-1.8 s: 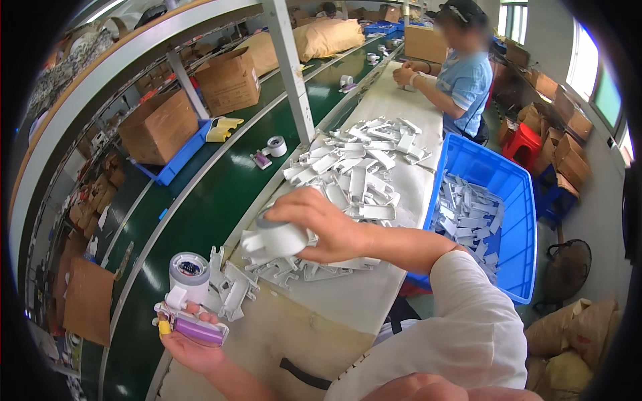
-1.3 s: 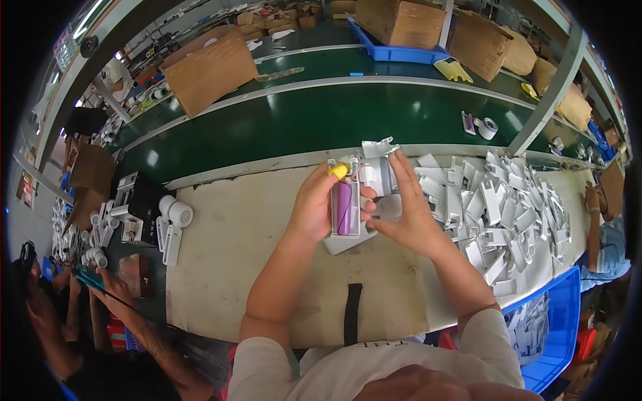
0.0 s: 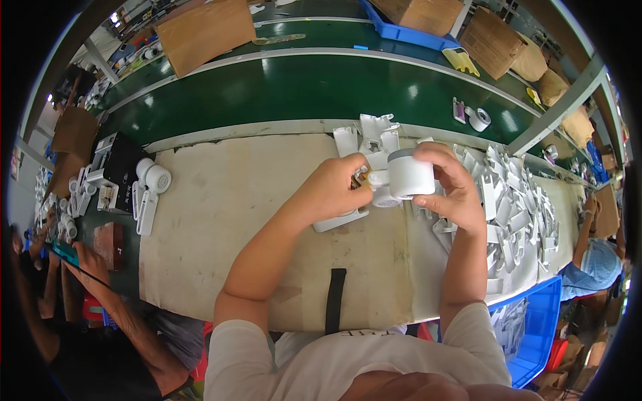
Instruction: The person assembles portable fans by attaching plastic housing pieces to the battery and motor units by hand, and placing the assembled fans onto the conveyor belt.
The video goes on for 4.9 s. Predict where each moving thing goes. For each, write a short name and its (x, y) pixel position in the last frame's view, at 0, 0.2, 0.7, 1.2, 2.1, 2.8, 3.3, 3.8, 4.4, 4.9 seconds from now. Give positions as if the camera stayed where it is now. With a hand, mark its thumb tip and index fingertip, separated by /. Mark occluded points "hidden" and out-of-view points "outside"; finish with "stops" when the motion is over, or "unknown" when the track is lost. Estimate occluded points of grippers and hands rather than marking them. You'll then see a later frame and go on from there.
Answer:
white handheld fan with purple battery: (386, 178) (393, 190) (382, 175) (349, 144) (346, 137) (305, 143) (284, 149) (309, 151) (301, 138) (338, 127)
white plastic handle cover: hidden hidden hidden (462, 199) (402, 272) stops
white plastic handle cover: hidden hidden hidden hidden (464, 206) (366, 238) (370, 244) (371, 237) (362, 244) (368, 232)
left hand: (366, 192)/(363, 180) (372, 211)/(370, 193) (374, 177)/(382, 177) (345, 148)/(356, 141) (343, 142)/(350, 119) (314, 143)/(309, 126) (278, 142)/(288, 134) (314, 153)/(309, 130) (313, 144)/(308, 120) (343, 139)/(348, 113)
right hand: (415, 193)/(422, 148) (420, 202)/(409, 171) (461, 152)/(450, 137) (460, 209)/(455, 193) (467, 219)/(465, 200) (366, 260)/(365, 227) (381, 258)/(369, 234) (377, 253)/(374, 220) (373, 261)/(357, 251) (355, 245)/(375, 209)

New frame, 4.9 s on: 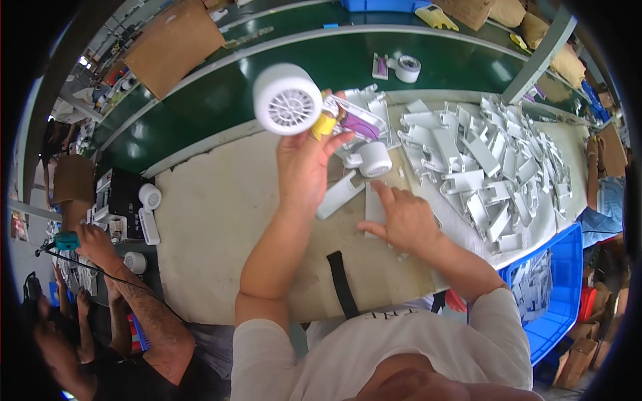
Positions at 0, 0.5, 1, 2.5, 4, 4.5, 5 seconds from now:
white handheld fan with purple battery: (316, 110) (321, 117) (302, 115) (305, 151) (199, 163) (201, 172) (201, 172)
white handheld fan with purple battery: (395, 67) (395, 67) (395, 67) (395, 67) (330, 73) (308, 85) (372, 148)
white plastic handle cover: (374, 209) (346, 204) (343, 186) (356, 168) (197, 197) (199, 190) (199, 190)
left hand: (323, 121)/(324, 94) (332, 125)/(331, 101) (319, 122)/(313, 95) (322, 160)/(308, 122) (211, 153)/(189, 141) (252, 108)/(270, 103) (338, 131)/(352, 121)
right hand: (364, 224)/(377, 184) (338, 212)/(353, 178) (342, 210)/(354, 168) (374, 180)/(381, 169) (338, 82)/(337, 56) (335, 93)/(302, 78) (419, 143)/(398, 110)

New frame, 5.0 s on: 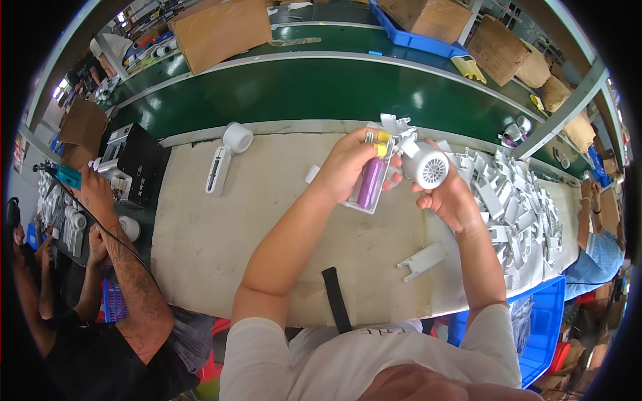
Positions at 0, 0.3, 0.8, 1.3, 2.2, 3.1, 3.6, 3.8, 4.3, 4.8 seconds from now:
white handheld fan with purple battery: (314, 174) (314, 174) (314, 174) (314, 174) (314, 174) (314, 174) (314, 174) (373, 176) (384, 167) (432, 181)
white handheld fan with purple battery: (397, 170) (421, 186) (425, 190) (417, 178) (376, 134) (363, 141) (310, 136) (231, 161) (199, 192) (199, 192)
white plastic handle cover: (421, 261) (421, 261) (421, 261) (421, 261) (413, 163) (411, 171) (319, 173) (219, 196) (192, 210) (192, 210)
left hand: (378, 146)/(390, 141) (403, 185)/(407, 176) (404, 203)/(404, 185) (413, 183)/(419, 181) (376, 144)/(380, 124) (390, 155)/(382, 121) (310, 146)/(309, 133) (228, 171)/(221, 161) (276, 182)/(264, 136) (403, 188)/(390, 123)
right hand: (445, 172)/(428, 142) (462, 180)/(460, 167) (451, 210)/(438, 171) (454, 208)/(456, 160) (407, 178)/(416, 130) (421, 185)/(409, 163) (373, 188)/(374, 179) (388, 175)/(389, 149) (389, 181)/(384, 142) (447, 171)/(427, 151)

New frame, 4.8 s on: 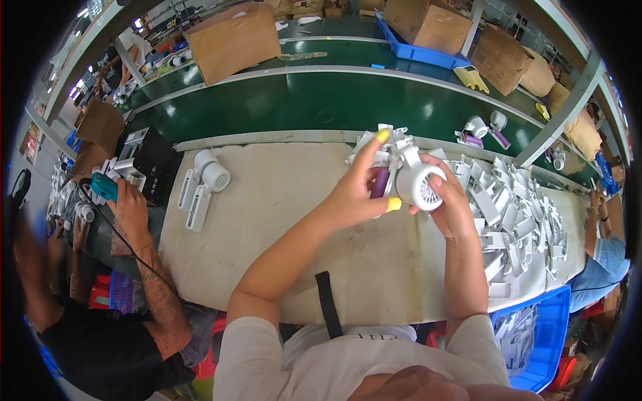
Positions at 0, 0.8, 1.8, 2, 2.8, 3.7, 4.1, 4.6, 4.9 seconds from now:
white handheld fan with purple battery: (403, 178) (411, 210) (409, 228) (387, 197) (378, 170) (346, 154) (352, 163) (259, 160) (235, 168)
white handheld fan with purple battery: (472, 132) (472, 132) (472, 132) (472, 132) (472, 132) (472, 132) (472, 132) (472, 132) (414, 121)
white plastic handle cover: hidden hidden hidden hidden (405, 262) (376, 175) (376, 209) (285, 197) (255, 193)
left hand: (391, 193)/(379, 132) (393, 210)/(394, 206) (398, 241)/(395, 229) (392, 206)/(400, 202) (379, 179)/(386, 169) (354, 164)/(353, 146) (364, 181)/(365, 153) (262, 168)/(258, 160) (239, 175)/(230, 166)
right hand: (432, 175)/(416, 158) (447, 208)/(435, 196) (429, 236)/(422, 201) (473, 231)/(478, 211) (405, 274)/(404, 255) (385, 181)/(402, 150) (398, 218)/(394, 194) (382, 164)/(384, 159) (424, 118)/(412, 104)

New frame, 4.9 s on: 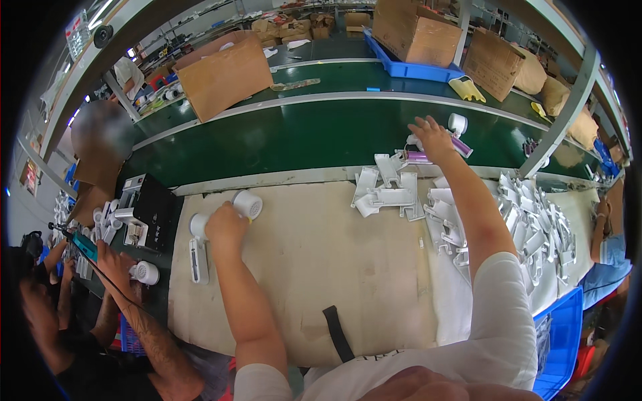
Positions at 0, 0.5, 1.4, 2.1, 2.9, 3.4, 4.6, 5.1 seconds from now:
white handheld fan with purple battery: (239, 213) (235, 230) stops
white handheld fan with purple battery: (417, 148) (394, 167) (407, 245) (414, 245) (308, 192) (328, 189) (344, 200) (337, 210)
white plastic handle cover: (252, 253) (227, 240) stops
white plastic handle cover: hidden hidden hidden hidden (356, 247) (403, 222) (368, 207) (358, 210)
left hand: (243, 219)/(233, 210) (364, 228)/(360, 194) (392, 242)/(401, 237) (396, 261)/(394, 246) (308, 190)/(328, 172) (327, 187)/(340, 166) (344, 203)/(348, 185) (344, 208)/(336, 187)
right hand: (425, 140)/(412, 126) (415, 172)/(392, 166) (453, 232)/(432, 225) (437, 256)/(415, 230) (369, 254)/(354, 244) (394, 245)/(393, 209) (372, 227)/(379, 192) (359, 226)/(370, 190)

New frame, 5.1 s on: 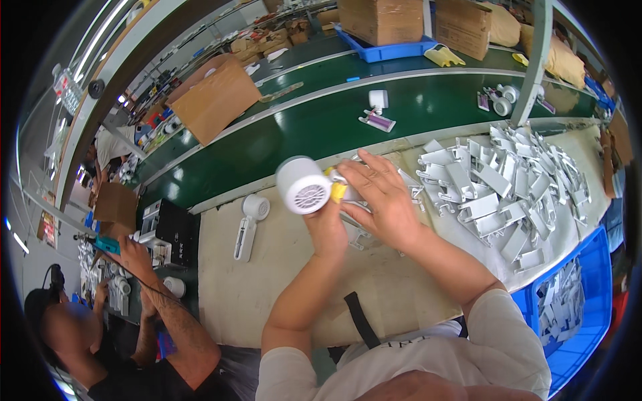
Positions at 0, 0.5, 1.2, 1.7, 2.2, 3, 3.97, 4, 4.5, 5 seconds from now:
white handheld fan with purple battery: (323, 188) (303, 201) (265, 226) (261, 233) stops
white handheld fan with purple battery: (378, 111) (378, 111) (363, 119) (353, 180) (380, 220) (395, 207) (333, 176) (336, 178) (334, 166) (339, 173)
white plastic handle cover: (353, 190) (332, 217) (284, 237) (255, 248) stops
white plastic handle cover: (400, 236) (400, 236) (400, 236) (400, 236) (400, 236) (400, 236) (395, 227) (395, 227) (414, 242) (401, 232)
left hand: (333, 188)/(324, 172) (297, 208)/(300, 179) (271, 237)/(259, 226) (318, 171)/(332, 169) (359, 196)/(379, 193) (381, 222)/(378, 213) (326, 181)/(337, 165) (329, 182)/(338, 166) (331, 175)/(337, 159) (339, 185)/(340, 166)
right hand: (351, 202)/(350, 166) (354, 226)/(370, 215) (369, 134)/(377, 119) (360, 196)/(359, 163) (401, 232)/(388, 181) (417, 212)/(407, 182) (400, 223)/(411, 213) (398, 225)/(407, 212) (436, 236)/(418, 230) (408, 244)/(398, 213)

